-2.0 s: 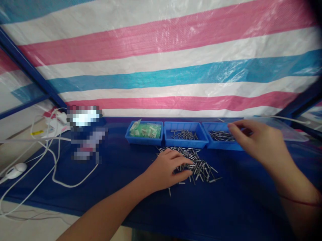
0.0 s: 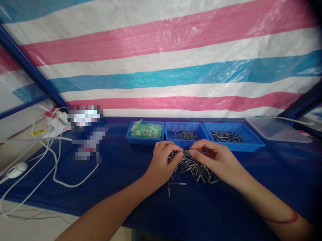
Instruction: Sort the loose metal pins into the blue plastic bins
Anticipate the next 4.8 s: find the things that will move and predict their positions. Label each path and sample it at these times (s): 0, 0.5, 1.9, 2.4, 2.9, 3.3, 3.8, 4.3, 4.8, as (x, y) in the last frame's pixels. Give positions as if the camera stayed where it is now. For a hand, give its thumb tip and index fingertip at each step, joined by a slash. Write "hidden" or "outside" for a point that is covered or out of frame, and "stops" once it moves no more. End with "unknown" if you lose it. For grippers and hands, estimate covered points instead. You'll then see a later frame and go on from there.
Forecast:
metal pin: hidden hidden (186, 150) (183, 152) (188, 151) (204, 133) hidden hidden hidden
left hand: (182, 154)/(183, 154) (188, 170)/(189, 162) (182, 154)/(183, 154) (182, 153)/(184, 152) (183, 154)/(185, 153) (186, 167)/(188, 156) (185, 169)/(184, 169) (186, 169)/(183, 166) (188, 159)/(188, 158)
right hand: (191, 152)/(191, 155) (230, 125)/(231, 122) (189, 151)/(188, 151) (184, 156)/(179, 158) (189, 155)/(188, 153) (213, 133)/(212, 140) (224, 131)/(222, 124) (189, 159)/(183, 159) (189, 158)/(184, 156)

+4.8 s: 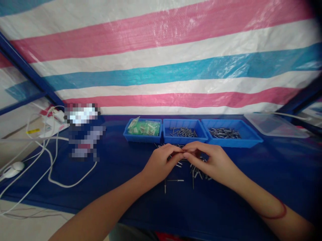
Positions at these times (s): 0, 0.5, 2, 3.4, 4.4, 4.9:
left hand: (185, 156)/(185, 155) (180, 150)/(181, 148) (182, 164)/(182, 162) (182, 153)/(183, 152) (182, 163)/(184, 158) (176, 152)/(180, 150)
right hand: (186, 155)/(182, 153) (185, 153)/(183, 152) (218, 129)/(218, 127) (183, 154)/(181, 155) (221, 126)/(222, 116) (190, 157)/(185, 154)

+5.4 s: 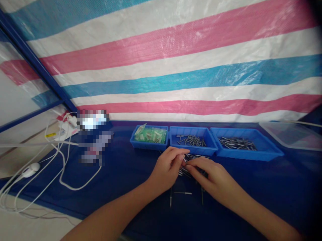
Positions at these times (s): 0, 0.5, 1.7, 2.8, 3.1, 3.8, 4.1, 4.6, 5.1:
metal pin: (185, 160) (190, 159) (222, 138) hidden hidden hidden hidden hidden hidden
metal pin: (171, 200) (171, 200) (171, 200) hidden hidden (190, 159) (189, 157) (193, 158) hidden
left hand: (182, 157)/(189, 153) (190, 164)/(193, 165) (198, 187)/(196, 178) (174, 162)/(174, 161) (177, 160)/(178, 158) (189, 158)/(186, 156) (190, 160)/(187, 157) (188, 161)/(189, 160) (186, 193)/(186, 185)
right hand: (188, 168)/(186, 173) (195, 160)/(195, 165) (227, 138)/(226, 140) (176, 212)/(168, 211) (179, 190)/(174, 192) (193, 162)/(193, 162) (190, 163)/(188, 164) (202, 157)/(203, 162) (234, 135)/(235, 131)

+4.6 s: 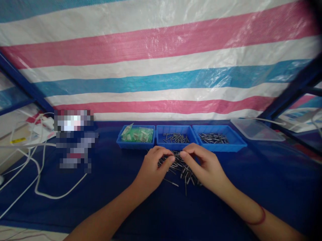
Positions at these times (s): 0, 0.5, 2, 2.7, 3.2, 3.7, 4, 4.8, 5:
metal pin: hidden hidden (127, 171) (132, 166) (135, 162) (182, 153) (183, 154) (194, 132) (209, 128)
left hand: (173, 158)/(173, 156) (172, 188)/(172, 180) (171, 154)/(173, 154) (145, 161)/(150, 158) (131, 162)/(138, 160) (183, 159)/(183, 158) (186, 159)/(184, 157) (175, 155)/(176, 151) (175, 162)/(177, 162)
right hand: (184, 153)/(185, 157) (211, 131)/(212, 128) (180, 156)/(178, 156) (190, 151)/(187, 147) (178, 171)/(173, 171) (185, 155)/(183, 151) (186, 152)/(185, 151) (202, 138)/(201, 140) (213, 133)/(216, 135)

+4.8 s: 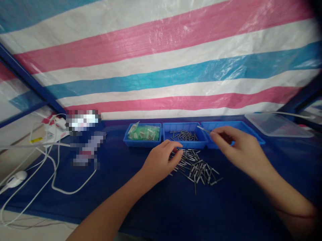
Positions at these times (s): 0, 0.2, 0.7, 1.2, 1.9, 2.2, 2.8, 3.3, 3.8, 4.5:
metal pin: (204, 130) (220, 125) hidden hidden hidden hidden hidden hidden hidden hidden
metal pin: (195, 187) (195, 187) (199, 192) (196, 163) (188, 154) (186, 153) (193, 151) hidden hidden hidden
left hand: (183, 153)/(184, 149) (183, 161)/(185, 161) (199, 195)/(201, 191) (196, 164)/(197, 165) (187, 152)/(187, 153) (185, 151)/(186, 151) (190, 158)/(190, 155) (189, 179)/(188, 171) (189, 172)/(185, 169) (185, 153)/(186, 153)
right hand: (211, 135)/(211, 138) (225, 130)/(227, 131) (205, 140)/(205, 131) (199, 150)/(195, 147) (185, 159)/(185, 158) (185, 159)/(180, 156) (197, 148)/(198, 150) (224, 128)/(224, 130) (197, 146)/(194, 148) (189, 155)/(186, 158)

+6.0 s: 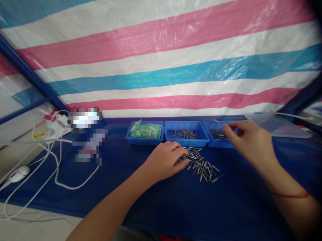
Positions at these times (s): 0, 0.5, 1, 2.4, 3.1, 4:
left hand: (191, 164)/(190, 156) (200, 181)/(202, 179) (202, 180)/(197, 174) (192, 153)/(189, 152) (196, 178)/(195, 169) (186, 150)/(188, 152)
right hand: (224, 127)/(224, 128) (209, 136)/(209, 126) (202, 142)/(199, 135) (194, 151)/(191, 150) unknown

